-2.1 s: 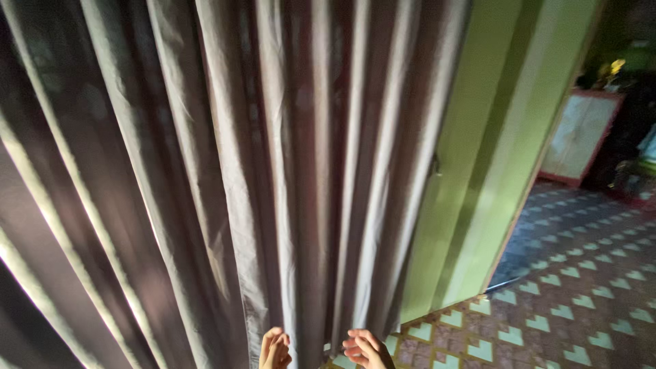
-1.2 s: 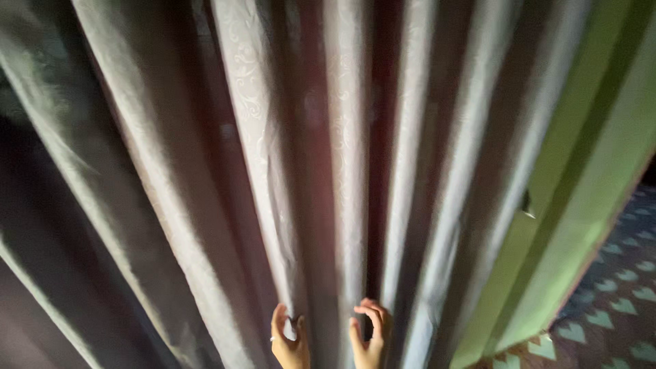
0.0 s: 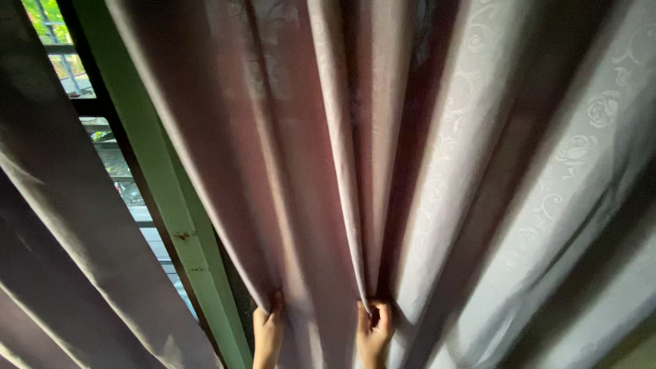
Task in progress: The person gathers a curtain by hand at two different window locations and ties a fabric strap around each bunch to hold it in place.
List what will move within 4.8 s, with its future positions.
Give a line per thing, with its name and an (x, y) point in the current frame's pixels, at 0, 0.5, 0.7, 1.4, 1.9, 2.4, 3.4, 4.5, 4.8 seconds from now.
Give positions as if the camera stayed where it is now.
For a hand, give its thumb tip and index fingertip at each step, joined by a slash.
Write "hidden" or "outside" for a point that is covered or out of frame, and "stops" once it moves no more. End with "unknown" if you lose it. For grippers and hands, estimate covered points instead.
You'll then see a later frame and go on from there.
mauve patterned curtain: (410, 184) (421, 191) (421, 190) (444, 195) (419, 191) (420, 191) (414, 192) (421, 195) (428, 194)
left hand: (278, 297)/(287, 299) (303, 285)/(304, 297) (297, 286)/(297, 279) (310, 288)/(315, 268) (311, 283)/(299, 287) (307, 283)/(307, 277) (318, 290)/(324, 291) (322, 287)/(325, 284) (338, 292)/(329, 286)
right hand: (362, 303)/(367, 304) (354, 308)/(363, 316) (347, 311)/(360, 317) (370, 315)/(374, 326) (373, 312)/(378, 320) (353, 316)/(359, 316) (333, 324)/(337, 318) (380, 331)/(398, 330) (382, 321)/(417, 320)

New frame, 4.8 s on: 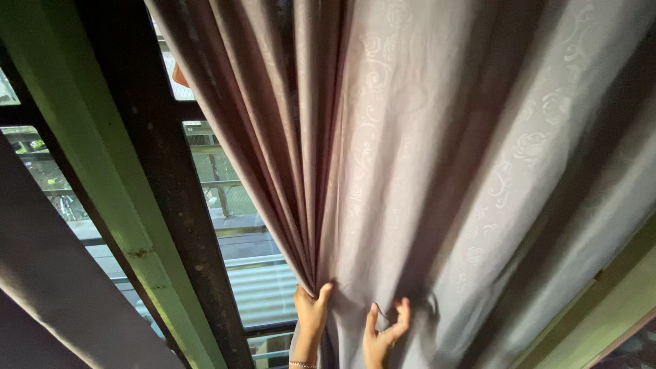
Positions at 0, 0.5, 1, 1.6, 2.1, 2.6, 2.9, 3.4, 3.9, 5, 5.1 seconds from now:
mauve patterned curtain: (425, 184) (433, 184) (436, 184) (419, 188) (416, 186) (408, 190) (399, 189) (375, 185) (369, 187) stops
left hand: (327, 284)/(317, 279) (322, 279)/(324, 271) (338, 283)/(339, 275) (338, 285)/(344, 276) (353, 286)/(347, 283) (338, 281)/(343, 275) (355, 288)/(349, 279) (336, 281)/(340, 273) (345, 279)/(348, 281) (357, 283)/(350, 276) (358, 290)/(353, 281)
right hand: (374, 306)/(406, 301) (350, 305)/(356, 298) (344, 313)/(344, 304) (374, 315)/(387, 297) (374, 315)/(389, 297) (379, 319)/(406, 299) (369, 317)/(406, 294) (338, 327)/(353, 299) (381, 311)/(398, 298) (365, 283)/(368, 285) (372, 281)/(370, 279)

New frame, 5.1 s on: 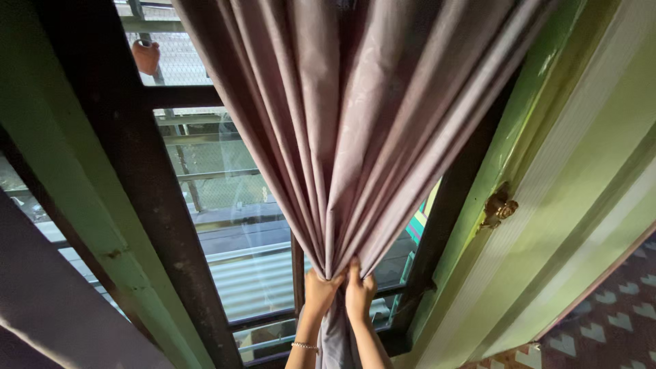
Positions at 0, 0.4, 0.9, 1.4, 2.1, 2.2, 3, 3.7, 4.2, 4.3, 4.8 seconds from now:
mauve patterned curtain: (346, 174) (333, 176) (334, 181) (335, 181) (322, 178) (325, 177) (322, 173) (339, 170) (333, 171) stops
mauve fabric tie strap: (547, 218) (547, 218) (547, 218) (547, 218) (547, 218) (547, 218) (547, 218) (547, 218) (547, 218) (547, 218) (359, 235)
left hand: (343, 273)/(338, 265) (330, 275)/(327, 261) (333, 282)/(331, 261) (322, 268)/(321, 264) (317, 273)/(318, 265) (317, 270)/(320, 269) (322, 283)/(316, 265) (335, 231)/(335, 223) (343, 252)/(340, 247) (338, 253)/(338, 247) (339, 245)/(338, 242)
right hand: (355, 264)/(353, 263) (336, 265)/(345, 251) (331, 261)/(337, 257) (330, 263)/(348, 248) (330, 259)/(341, 245) (331, 258)/(333, 250) (299, 274)/(311, 264) (324, 269)/(332, 247) (313, 281)/(318, 267) (319, 288)/(325, 271) (346, 237)/(344, 224)

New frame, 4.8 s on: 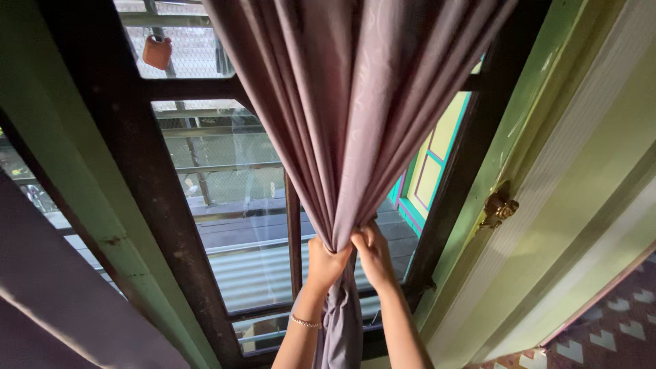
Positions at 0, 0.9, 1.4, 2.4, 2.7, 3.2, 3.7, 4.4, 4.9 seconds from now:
mauve patterned curtain: (343, 164) (352, 159) (351, 156) (356, 150) (353, 152) (358, 148) (361, 150) (363, 153) (366, 153)
mauve fabric tie strap: (367, 222) (393, 221) (380, 228) (345, 246) (339, 246) (330, 239) (324, 238) (349, 232) (358, 233)
left hand: (348, 239)/(347, 235) (358, 244)/(358, 243) (360, 247)/(359, 242) (360, 253)/(362, 241) (361, 252)/(359, 229) (366, 250)/(320, 231) (366, 252)/(347, 230) (356, 258)/(330, 228) (355, 259)/(328, 227)
right hand: (354, 230)/(354, 218) (398, 246)/(390, 238) (411, 228)/(403, 234) (358, 255)/(349, 228) (353, 236)/(348, 221) (338, 237)/(332, 227) (330, 232)/(330, 220) (371, 230)/(365, 220) (394, 228)/(389, 225)

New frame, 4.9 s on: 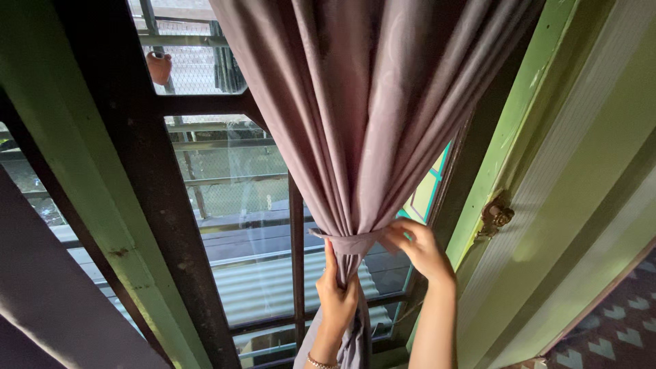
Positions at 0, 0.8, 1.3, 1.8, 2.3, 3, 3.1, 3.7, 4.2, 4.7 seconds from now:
mauve patterned curtain: (359, 164) (354, 165) (354, 158) (357, 163) (358, 166) (364, 159) (366, 158) (367, 158) (367, 155) (374, 155)
mauve fabric tie strap: (353, 243) (354, 247) (351, 240) (353, 244) (354, 244) (327, 236) (323, 230) (323, 230) (329, 226) (336, 232)
left hand: (351, 270)/(323, 238) (336, 239)/(323, 233) (326, 242)/(319, 245) (329, 242)/(320, 240) (327, 239)/(322, 238) (323, 250)/(318, 242) (323, 243)/(313, 240) (308, 239)/(286, 202) (318, 246)/(296, 218) (329, 262)/(316, 231)
right hand: (389, 237)/(384, 235) (363, 225)/(361, 211) (359, 220)/(359, 206) (362, 218)/(362, 205) (364, 215)/(366, 203) (321, 247)/(318, 216) (330, 249)/(331, 216) (333, 236)/(340, 232) (329, 245)/(337, 239) (346, 256)/(344, 253)

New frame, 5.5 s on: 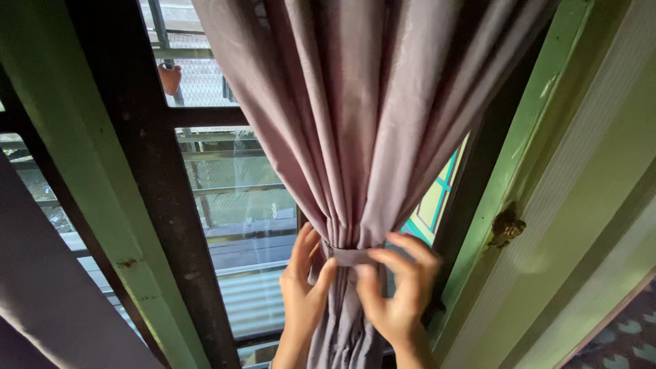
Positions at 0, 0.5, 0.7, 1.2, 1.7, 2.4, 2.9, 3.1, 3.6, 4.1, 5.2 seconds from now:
mauve patterned curtain: (359, 169) (348, 171) (350, 174) (314, 171) (323, 168) (305, 169) (315, 174) (315, 174) (315, 183) (337, 169) (337, 169)
mauve patterned curtain: (46, 292) (46, 292) (46, 292) (46, 292) (46, 292) (46, 292) (46, 292) (46, 292) (46, 292) (46, 292) (200, 207)
mauve fabric tie strap: (352, 256) (351, 259) (352, 258) (317, 239) (316, 248) (304, 254) (304, 254) (304, 254) (304, 254) (304, 254) hidden
left hand: (331, 260)/(306, 225) (324, 253)/(315, 237) (322, 260)/(313, 250) (291, 244)/(291, 256) (286, 251)/(289, 245) (283, 321)/(278, 307) (290, 340)/(280, 311) (292, 341)/(291, 322) (295, 350)/(270, 304) (278, 357)/(234, 304) (285, 290)/(260, 280)
right hand: (352, 268)/(363, 255) (328, 271)/(371, 234) (366, 276)/(370, 257) (331, 308)/(342, 273) (307, 264)/(331, 251) (332, 336)/(340, 307) (331, 333)/(330, 314) (322, 332)/(326, 318) (308, 335)/(313, 328) (312, 342)/(335, 334) (325, 267)/(329, 266)

